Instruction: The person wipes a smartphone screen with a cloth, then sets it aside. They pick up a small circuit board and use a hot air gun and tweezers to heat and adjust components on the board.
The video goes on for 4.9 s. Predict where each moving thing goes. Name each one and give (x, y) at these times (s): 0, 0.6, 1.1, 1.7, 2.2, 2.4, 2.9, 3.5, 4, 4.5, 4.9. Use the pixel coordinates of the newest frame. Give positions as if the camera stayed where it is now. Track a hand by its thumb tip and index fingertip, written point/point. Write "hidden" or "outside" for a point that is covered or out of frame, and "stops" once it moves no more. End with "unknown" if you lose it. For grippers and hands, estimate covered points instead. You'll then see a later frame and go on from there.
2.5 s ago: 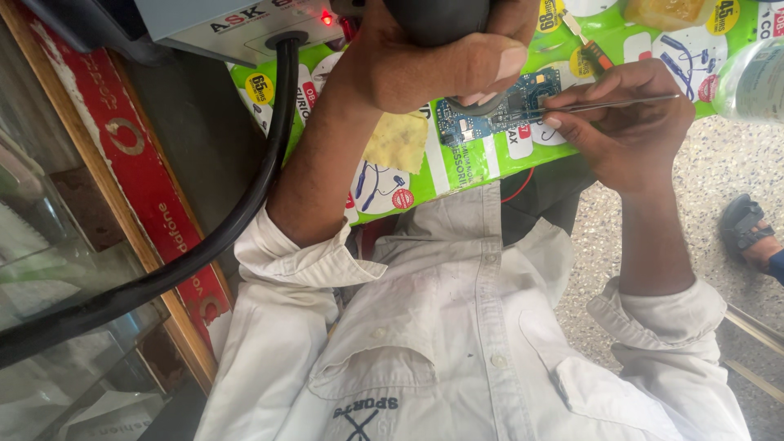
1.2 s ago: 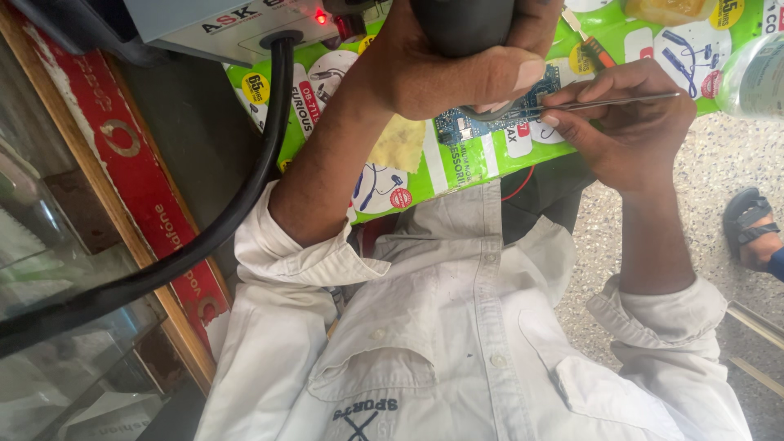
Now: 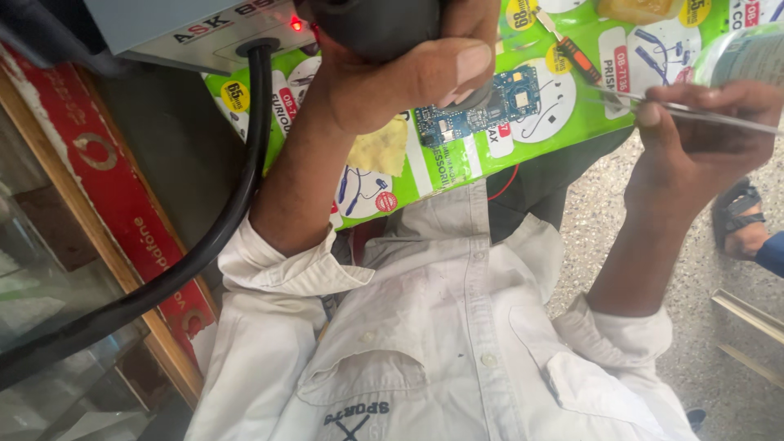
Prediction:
black hot air gun: (382, 27) (370, 27) (366, 27) (377, 26) (393, 29) (396, 31) (401, 26) (410, 17) (426, 17) (442, 19) (452, 22)
metal tweezers: (686, 111) (631, 162) (618, 162) (623, 152) (573, 105) (572, 102) (572, 92) stops
left hand: (475, 60)/(426, 84) (464, 53)/(418, 78) (460, 52)/(417, 75) (466, 46)/(419, 76) (473, 62)/(438, 73) (475, 66)/(430, 80) (476, 67)/(428, 77) (487, 61)/(435, 72) (495, 66)/(451, 73) (506, 66)/(476, 64) (515, 68)/(491, 60)
right hand: (642, 104)/(692, 102) (604, 150)/(658, 159) (592, 148)/(640, 160) (592, 138)/(652, 144) (531, 117)/(590, 87) (530, 116)/(586, 87) (531, 104)/(600, 79) stops

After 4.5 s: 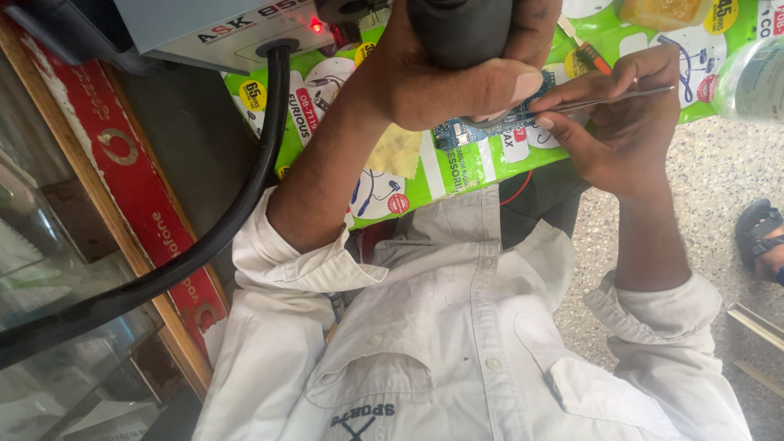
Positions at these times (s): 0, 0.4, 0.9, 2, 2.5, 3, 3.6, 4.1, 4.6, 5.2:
left hand: (524, 81)/(495, 78) (534, 83)/(510, 74) (532, 80)/(504, 74) (533, 84)/(542, 22) (531, 83)/(505, 72) (531, 82)/(506, 69) (532, 83)/(517, 58) (534, 86)/(504, 70) stops
right hand: (546, 115)/(614, 85) (545, 115)/(614, 88) (553, 110)/(625, 91) (550, 113)/(610, 96) (551, 115)/(616, 89) (546, 117)/(606, 88) (547, 122)/(602, 92) (554, 112)/(608, 90) (554, 108)/(608, 91) (548, 113)/(596, 97)

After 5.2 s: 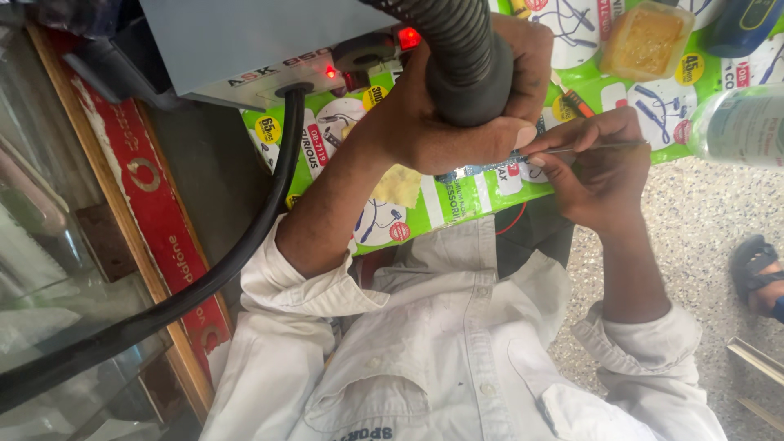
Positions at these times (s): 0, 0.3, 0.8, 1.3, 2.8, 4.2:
black hot air gun: (469, 81) (468, 84) (471, 82) (472, 84) (443, 104) (461, 101)
metal tweezers: (576, 149) (585, 150) (575, 160) (585, 153) (624, 160) (568, 173)
left hand: (524, 137)/(494, 121) (525, 138)/(498, 122) (527, 135)/(505, 115) (526, 136)/(498, 123) (506, 166)/(489, 146) (521, 159)/(481, 142)
right hand: (540, 154)/(584, 141) (550, 153)/(600, 141) (542, 165)/(587, 154) (551, 154)/(603, 148) (585, 151)/(649, 145) (540, 172)/(589, 163)

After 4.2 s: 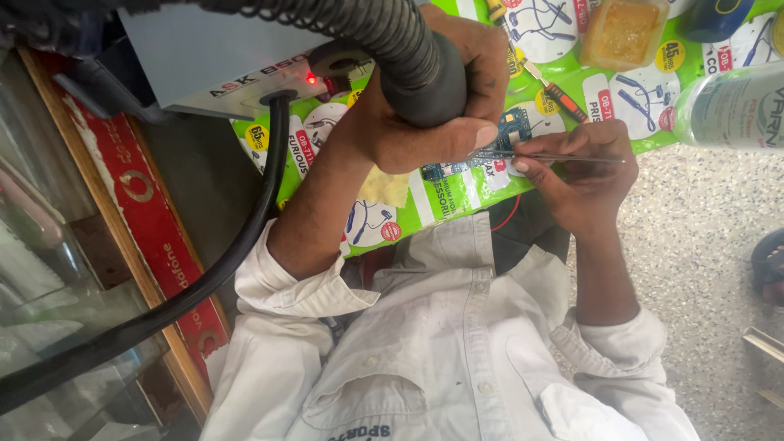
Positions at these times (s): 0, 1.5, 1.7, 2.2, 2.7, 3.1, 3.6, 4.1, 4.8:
black hot air gun: (424, 83) (356, 78) (357, 102) (420, 162) (431, 156) (370, 141) (384, 105) (396, 76) (383, 75)
metal tweezers: (551, 157) (602, 143) (596, 147) (587, 165) (589, 160) (585, 167) (550, 163) stops
left hand: (486, 136)/(448, 123) (442, 112)/(408, 102) (436, 115)/(410, 123) (399, 131)/(394, 141) (422, 133)/(404, 144) (443, 183)/(412, 166) (453, 153)/(425, 131) (457, 122)/(432, 108) (448, 120)/(422, 98)
right hand: (524, 158)/(571, 145) (571, 136)/(620, 143) (565, 140)/(622, 143) (551, 156)/(612, 152) (555, 160)/(615, 142) (553, 159)/(608, 157) (521, 163)/(565, 153) (525, 149)/(559, 146) (524, 156)/(556, 158)

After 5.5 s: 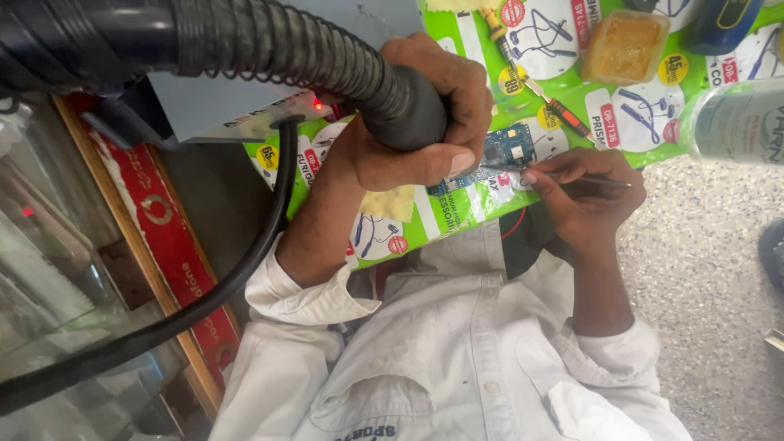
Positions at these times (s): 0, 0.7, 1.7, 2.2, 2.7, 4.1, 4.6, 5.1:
black hot air gun: (405, 110) (385, 131) (421, 162) (388, 149) (395, 139) (397, 131) (394, 148) (400, 155)
metal tweezers: (560, 176) (573, 182) (584, 182) (588, 184) (551, 198) (544, 202) (551, 209) (535, 213)
left hand: (462, 163)/(438, 142) (439, 185)/(416, 159) (476, 221)/(455, 169) (445, 203)/(423, 177) (447, 194)/(429, 165) (446, 189)/(432, 161) (447, 209)/(432, 175) (453, 203)/(438, 183)
right hand: (533, 173)/(565, 177) (548, 179)/(584, 178) (553, 178)/(582, 180) (557, 172)/(585, 175) (533, 190)/(561, 197) (518, 193)/(538, 199) (524, 196)/(543, 204) (509, 206)/(521, 212)

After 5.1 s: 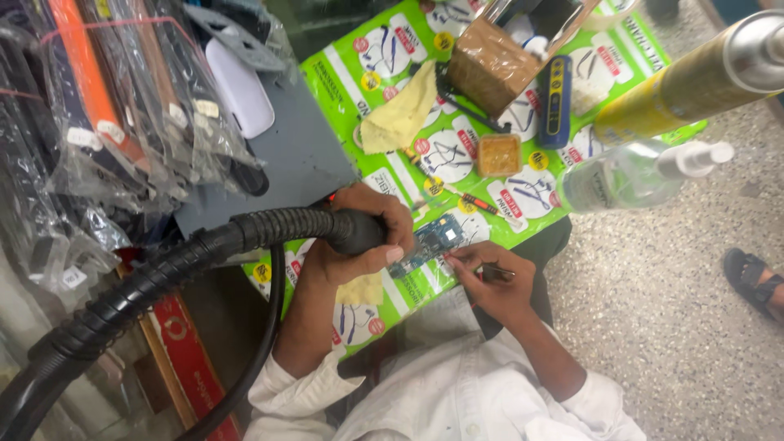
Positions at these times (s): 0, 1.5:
black hot air gun: (356, 233) outside
left hand: (393, 255)/(383, 245) outside
right hand: (455, 264)/(464, 266) (460, 282)/(477, 257)

